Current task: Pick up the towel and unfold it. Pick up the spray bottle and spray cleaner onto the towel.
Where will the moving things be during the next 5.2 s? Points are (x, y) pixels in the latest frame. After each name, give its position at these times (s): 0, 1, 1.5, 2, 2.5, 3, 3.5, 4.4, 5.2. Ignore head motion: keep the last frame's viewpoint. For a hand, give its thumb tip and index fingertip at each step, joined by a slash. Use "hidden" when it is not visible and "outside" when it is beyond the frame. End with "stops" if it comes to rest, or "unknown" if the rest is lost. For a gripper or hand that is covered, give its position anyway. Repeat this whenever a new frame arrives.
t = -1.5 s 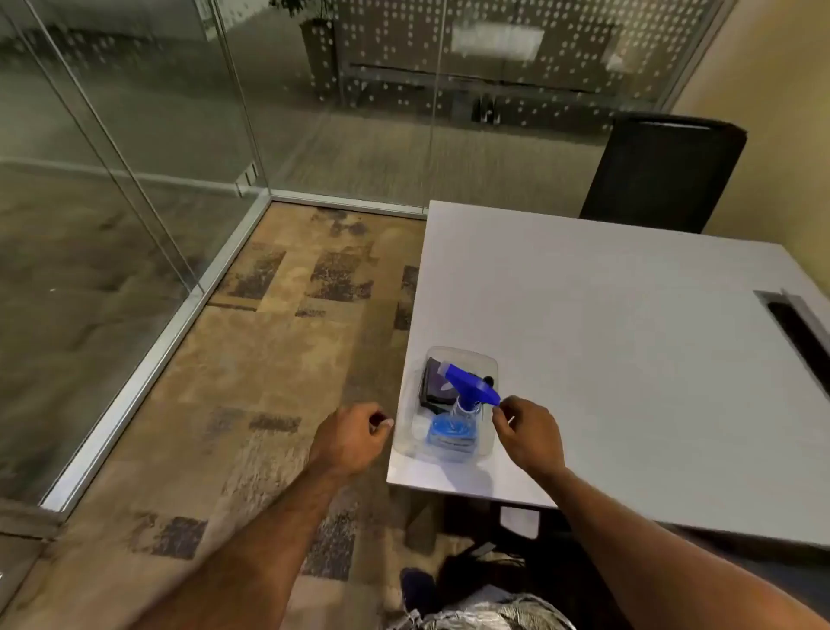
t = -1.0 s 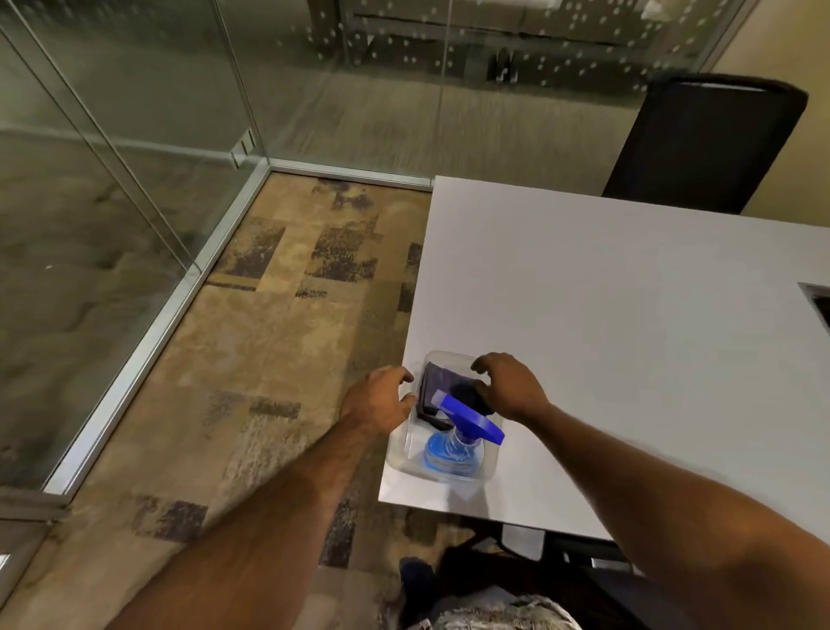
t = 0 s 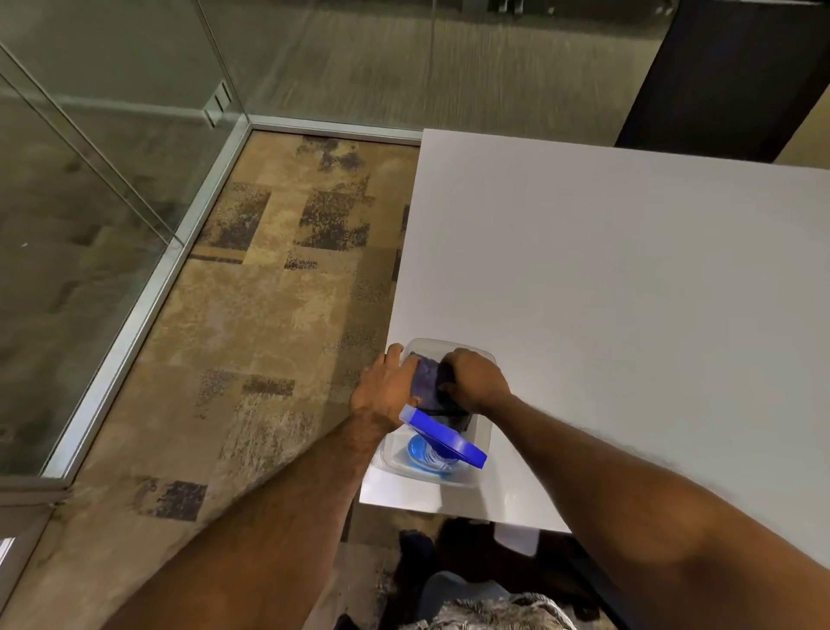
purple-grey towel with black trim: (433, 387) (402, 323) (270, 320) (166, 376) (180, 459) (130, 530) (124, 565) (204, 505) (146, 504)
blue spray bottle: (437, 447) (437, 447) (437, 447) (437, 447) (437, 447) (437, 447) (437, 447) (437, 447) (419, 437)
left hand: (418, 393)/(413, 353) (392, 319)/(380, 286) (246, 289)/(245, 282) (25, 343)/(148, 312) (126, 469)/(119, 435) outside/(25, 559) outside/(92, 536) (138, 529)/(165, 494) (54, 529)/(103, 492)
right hand: (439, 380)/(443, 373) (415, 306)/(414, 293) (262, 412)/(250, 261) (78, 447)/(119, 368) (205, 439)/(202, 428) (206, 441)/(201, 440) (240, 449)/(269, 407) (424, 477)/(469, 448) (395, 371)/(385, 334)

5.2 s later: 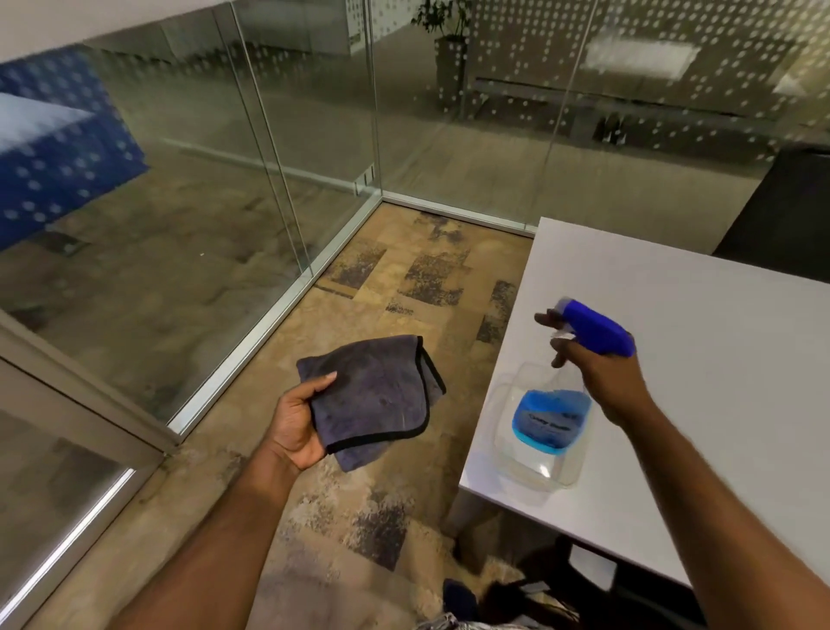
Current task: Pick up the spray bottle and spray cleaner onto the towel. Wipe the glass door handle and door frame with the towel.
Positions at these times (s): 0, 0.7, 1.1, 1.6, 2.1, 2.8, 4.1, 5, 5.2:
purple-grey towel with black trim: (371, 395) (333, 360) (331, 364) (328, 367) (332, 365) (373, 371) (379, 396) (298, 438) (262, 447)
blue spray bottle: (565, 387) (439, 454) (421, 455) (442, 451) (514, 404) (549, 414) (543, 434) stops
left hand: (344, 380)/(361, 373) (297, 354)/(320, 339) (295, 357)/(315, 344) (286, 358)/(307, 343) (290, 357)/(309, 337) (337, 368)/(361, 353) (339, 383)/(366, 371) (257, 415)/(281, 406) (191, 443)/(234, 420)
right hand: (554, 342)/(555, 315) (397, 387)/(407, 396) (376, 394)/(389, 405) (396, 390)/(410, 404) (497, 352)/(505, 331) (537, 384)/(544, 362) (532, 472)/(565, 461) (374, 390)/(398, 372) (329, 397)/(345, 398)

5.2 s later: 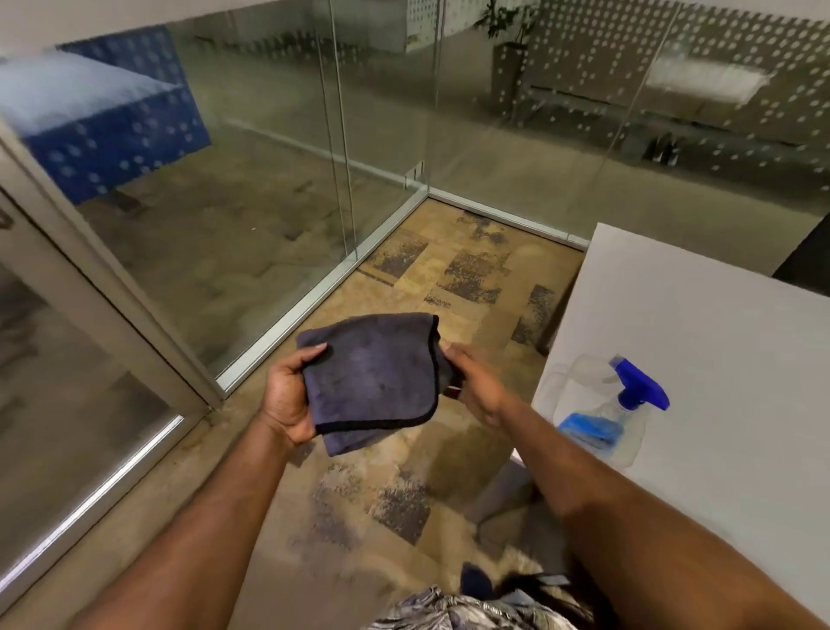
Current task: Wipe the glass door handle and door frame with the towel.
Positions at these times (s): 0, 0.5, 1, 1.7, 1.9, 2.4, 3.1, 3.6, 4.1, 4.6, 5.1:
purple-grey towel with black trim: (375, 377) (260, 381) (173, 320) outside outside outside outside outside outside outside outside
left hand: (338, 354)/(359, 347) (204, 352)/(238, 347) (114, 290)/(146, 293) outside outside outside outside outside outside outside outside
right hand: (435, 342)/(432, 353) (297, 343)/(298, 343) (208, 297)/(206, 302) (15, 182)/(12, 201) outside outside outside outside outside outside outside

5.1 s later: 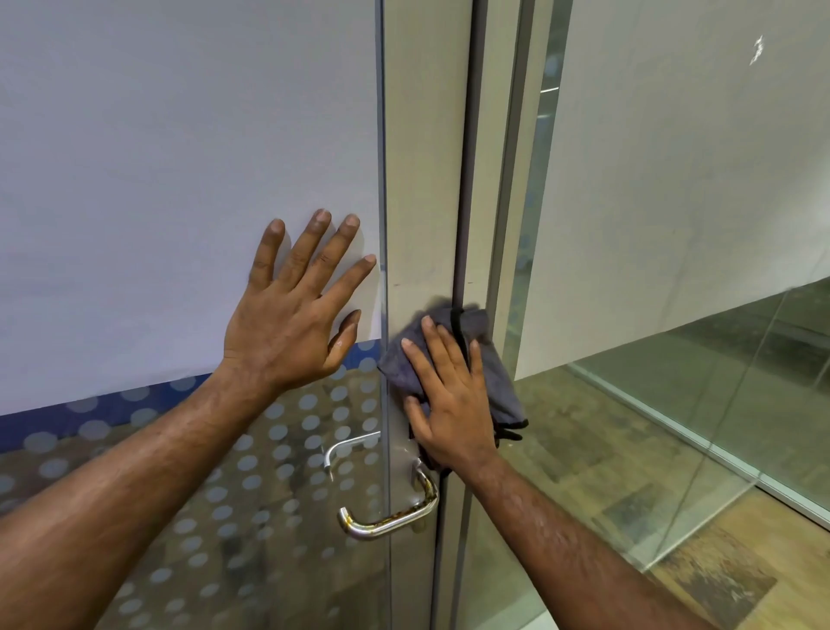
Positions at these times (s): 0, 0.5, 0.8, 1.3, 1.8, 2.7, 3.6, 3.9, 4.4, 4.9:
purple-grey towel with black trim: (450, 374) (446, 384) (453, 358) (426, 408) (423, 417) (431, 370) (474, 506) (491, 499) (431, 526) (427, 541)
left hand: (355, 305)/(363, 243) (356, 312)/(365, 248) (356, 312)/(367, 248) (355, 313)/(367, 249) (353, 313)/(366, 250) (355, 313)/(365, 250) (353, 332)/(364, 272) (349, 362)/(354, 298) (346, 370)/(352, 311) (347, 372)/(353, 313)
right hand: (409, 393)/(409, 333) (404, 398)/(413, 337) (410, 359)/(410, 296) (380, 431)/(393, 364) (392, 428)/(403, 366) (425, 362)/(411, 313) (468, 464)/(448, 424) (485, 463)/(474, 442) (418, 514)/(410, 472) (419, 490)/(417, 464)

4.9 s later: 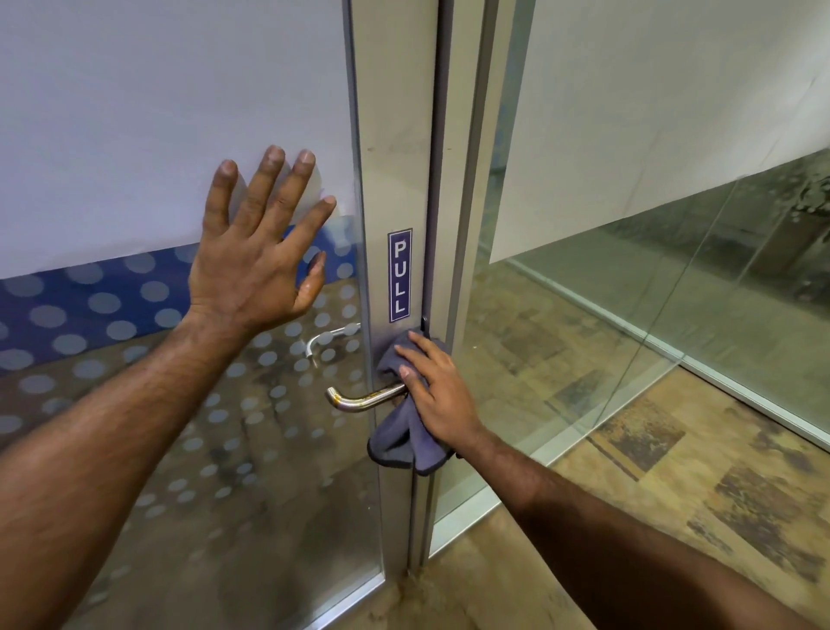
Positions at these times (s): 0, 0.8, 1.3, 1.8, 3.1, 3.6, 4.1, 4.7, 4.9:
purple-grey towel with black trim: (412, 408) (414, 414) (398, 416) (385, 419) (383, 418) (363, 424) (367, 429) (377, 417) (363, 422)
right hand: (403, 366)/(399, 345) (408, 372)/(400, 354) (405, 379)/(406, 349) (378, 382)/(380, 350) (349, 386)/(344, 368) (332, 429)/(361, 364) (355, 416)/(359, 366) (365, 425)/(357, 385) (326, 418)/(331, 373)

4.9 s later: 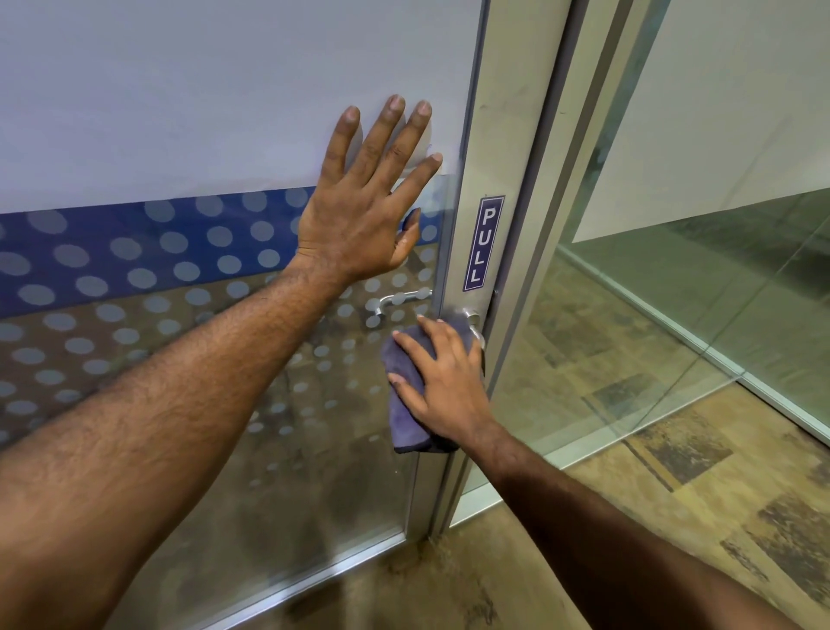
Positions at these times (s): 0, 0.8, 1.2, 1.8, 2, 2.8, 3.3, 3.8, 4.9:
purple-grey towel with black trim: (428, 383) (468, 397) (449, 396) (405, 414) (418, 410) (450, 392) (441, 384) (442, 376) (417, 409)
right hand: (394, 374)/(401, 332) (481, 355)/(472, 326) (445, 379)/(459, 333) (396, 397)/(413, 344) (399, 415)/(404, 356) (468, 339)/(480, 328) (414, 402)/(427, 346) (423, 423)/(400, 374) (400, 413)/(410, 357)

